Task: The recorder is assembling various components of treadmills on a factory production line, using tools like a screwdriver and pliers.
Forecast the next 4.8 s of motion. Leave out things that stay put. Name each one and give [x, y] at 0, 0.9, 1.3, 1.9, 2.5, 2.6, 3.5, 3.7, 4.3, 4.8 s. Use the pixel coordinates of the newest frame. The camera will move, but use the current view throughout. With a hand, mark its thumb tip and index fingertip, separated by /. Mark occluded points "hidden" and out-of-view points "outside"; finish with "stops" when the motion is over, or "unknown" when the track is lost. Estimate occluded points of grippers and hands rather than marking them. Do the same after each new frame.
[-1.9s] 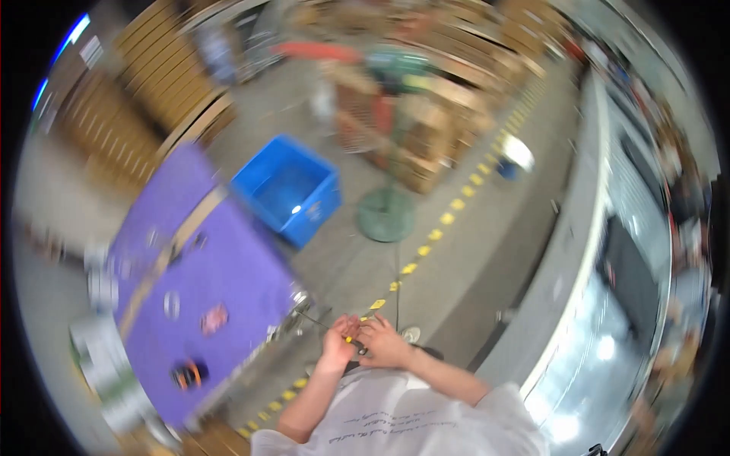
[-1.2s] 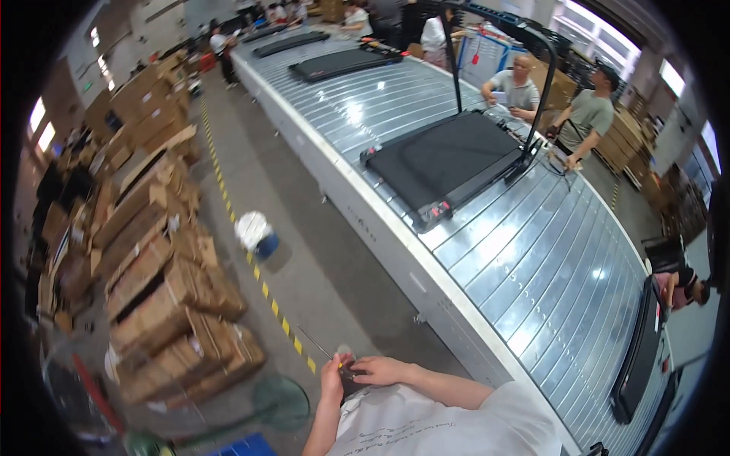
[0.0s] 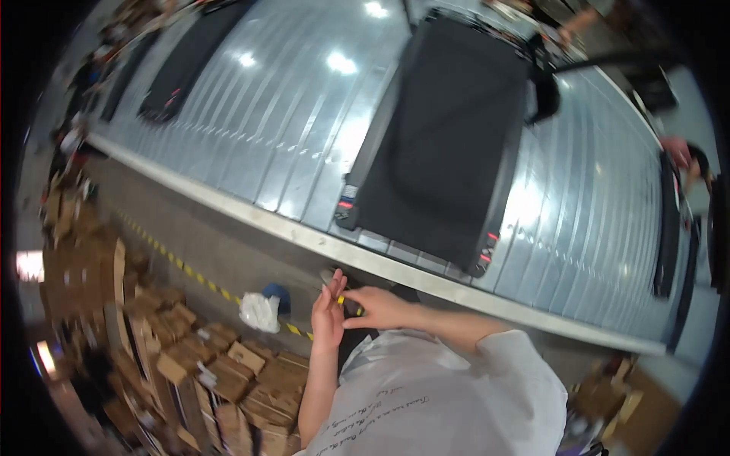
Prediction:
yellow and black T-handle hex driver: [341, 299] [499, 321] [514, 325] [488, 311] [484, 342] [487, 342] [490, 343] [495, 342] stops
left hand: [322, 288]/[336, 277] [423, 291]/[421, 286] [441, 317]/[436, 311] [424, 320]/[428, 310] [488, 353]/[485, 340] [491, 351]/[484, 339] [492, 353]/[492, 337] [496, 354]/[486, 341] [502, 366]/[497, 354] [500, 354]/[497, 339]
right hand: [349, 329]/[343, 297] [495, 327]/[493, 321] [511, 334]/[516, 326] [468, 329]/[494, 314] [487, 328]/[478, 328] [489, 328]/[482, 325] [495, 327]/[491, 324] [499, 326]/[495, 324] [503, 327]/[499, 327] [506, 333]/[502, 331]

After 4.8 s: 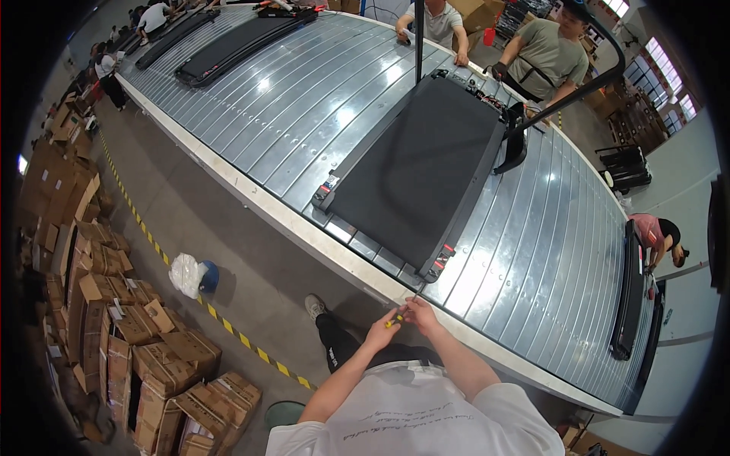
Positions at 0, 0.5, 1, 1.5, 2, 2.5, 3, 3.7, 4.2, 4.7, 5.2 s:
yellow and black T-handle hex driver: [399, 316] [320, 278] [301, 249] [303, 247] [308, 242] [321, 255] [321, 273] [238, 302] [197, 315] [163, 275] [154, 183]
red safety key with cord and clip: [490, 33] [490, 33] [490, 33] [490, 33] [490, 33] [490, 33] [490, 33] [333, 82] [190, 184] [186, 137] [157, 112]
left hand: [402, 326]/[401, 311] [317, 282]/[314, 275] [299, 252]/[305, 248] [298, 260]/[303, 241] [299, 237]/[310, 244] [315, 269]/[315, 250] [312, 291]/[305, 283] [264, 359]/[267, 368] [208, 316]/[210, 324] [173, 265]/[171, 277] [140, 219]/[141, 227]
right hand: [411, 303]/[408, 303] [325, 248]/[323, 246] [315, 221]/[317, 218] [317, 226]/[318, 223] [327, 221]/[324, 220] [381, 222]/[380, 219] [541, 69]/[563, 64] [322, 63]/[313, 71] [177, 163]/[174, 175] [177, 121]/[176, 127] [153, 100]/[151, 106]

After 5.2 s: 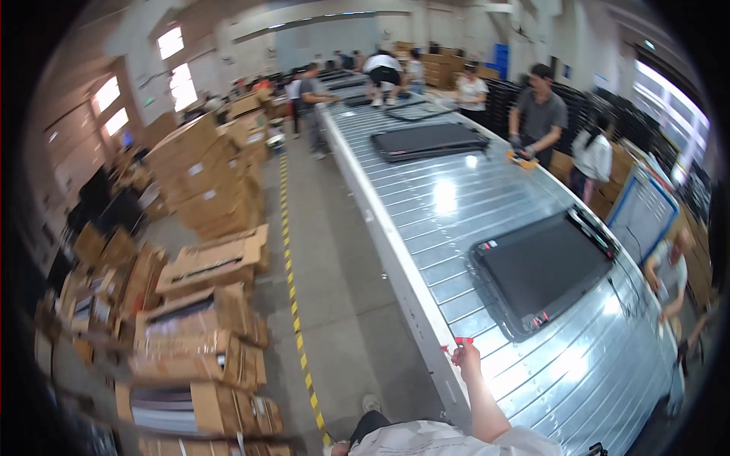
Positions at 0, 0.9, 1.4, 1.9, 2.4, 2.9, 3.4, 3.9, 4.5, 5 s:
yellow and black T-handle hex driver: [402, 431] [456, 245] [499, 254] [498, 246] [488, 228] [490, 166] [535, 90] [535, 92] [534, 95] [491, 130]
red safety key with cord and clip: [456, 345] [504, 322] [482, 331] [482, 303] [482, 283] [508, 237] [561, 167] [560, 150] [557, 147] [544, 141]
black folding treadmill handlebar with console: [489, 294] [489, 294] [489, 294] [513, 277] [498, 254] [516, 189] [563, 106] [565, 109] [558, 110] [555, 118]
left hand: [347, 438]/[341, 439] [449, 255]/[456, 253] [487, 263]/[498, 261] [490, 250]/[495, 252] [480, 234]/[485, 236] [484, 178]/[499, 171] [542, 106]/[544, 91] [541, 109]/[544, 95] [538, 114]/[540, 96] [490, 145]/[500, 127]
right hand: [468, 338]/[460, 343] [512, 317]/[502, 318] [490, 328]/[487, 326] [489, 301]/[485, 299] [491, 280]/[490, 277] [519, 235]/[519, 227] [574, 155]/[569, 152] [577, 140]/[570, 129] [573, 138]/[567, 133] [564, 120]/[573, 123]

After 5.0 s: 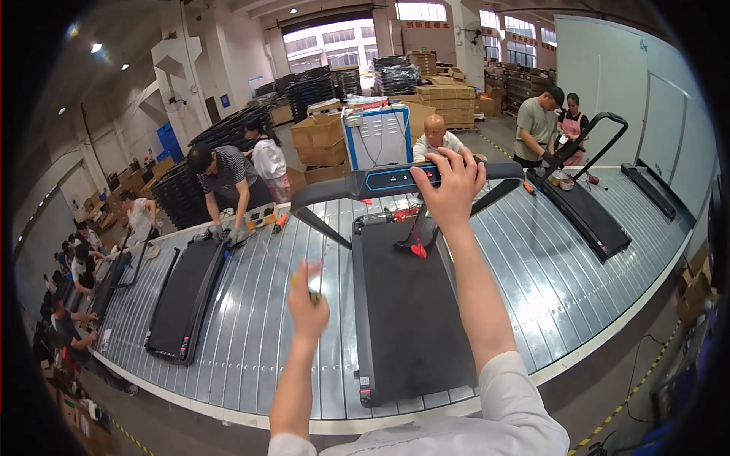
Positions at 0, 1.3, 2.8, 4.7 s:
yellow and black T-handle hex driver: [297, 280] [348, 380] [359, 383] [344, 427]
black folding treadmill handlebar with console: [411, 178] [386, 106] [394, 113] hidden
left hand: [314, 298]/[307, 264] [350, 384]/[350, 377] [361, 386]/[361, 382] [344, 432]/[347, 422]
right hand: [420, 168]/[434, 160] [383, 117]/[396, 107] [399, 109]/[396, 104] unknown

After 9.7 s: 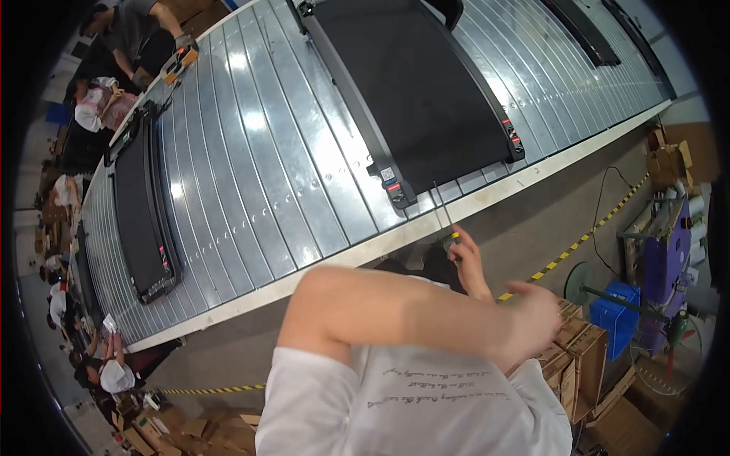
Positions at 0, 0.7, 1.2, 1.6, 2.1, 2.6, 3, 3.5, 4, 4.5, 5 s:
yellow and black T-handle hex driver: [454, 233] [487, 240] [550, 189] [571, 177] [561, 184] [553, 196] [563, 186] [549, 190] [552, 189] [564, 213] [461, 240]
left hand: [504, 320]/[506, 312] [387, 242]/[383, 250] [399, 263]/[392, 268] [464, 253]/[457, 249] [461, 247]/[453, 244] [445, 260]/[438, 258] [443, 254]/[435, 252] unknown
right hand: [453, 244]/[453, 226] [482, 251]/[483, 237] [549, 198]/[550, 188] [573, 192]/[573, 177] [565, 189]/[559, 180] [562, 204]/[558, 200] [566, 185]/[562, 181] [564, 192]/[554, 190] [561, 193]/[551, 193] [569, 218]/[565, 216] [468, 256]/[469, 247]

